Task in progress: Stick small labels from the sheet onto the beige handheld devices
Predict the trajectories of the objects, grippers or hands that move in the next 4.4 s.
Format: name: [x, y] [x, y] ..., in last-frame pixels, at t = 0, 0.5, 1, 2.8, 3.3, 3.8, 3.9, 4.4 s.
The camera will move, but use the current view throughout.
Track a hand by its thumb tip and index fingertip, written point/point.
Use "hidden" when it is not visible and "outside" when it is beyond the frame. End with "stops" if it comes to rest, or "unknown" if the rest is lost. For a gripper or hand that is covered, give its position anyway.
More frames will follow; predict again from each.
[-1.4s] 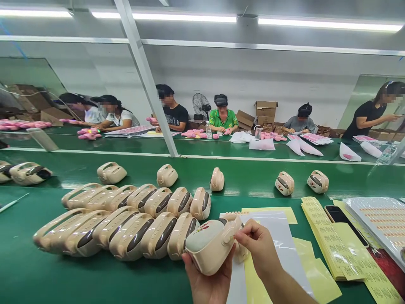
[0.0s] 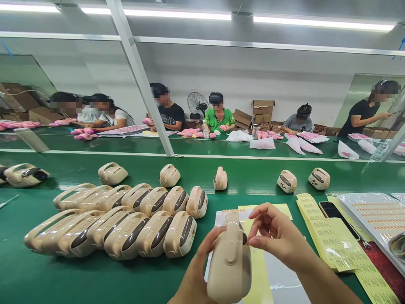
beige handheld device with handle: [229, 263] [234, 262] [233, 263] [274, 181] stops
beige handheld device with handle: [220, 179] [220, 179] [220, 179] [233, 179] [205, 231] [197, 246] [199, 245] [211, 245]
left hand: [231, 300]/[212, 229] [236, 289]/[227, 236] [239, 290]/[227, 235] unknown
right hand: [244, 243]/[249, 222] [243, 256]/[241, 235] [249, 257]/[234, 249] [232, 172]/[234, 170] [228, 199]/[218, 201] [240, 199]/[241, 205] [241, 201]/[243, 210] [229, 235]/[235, 246]

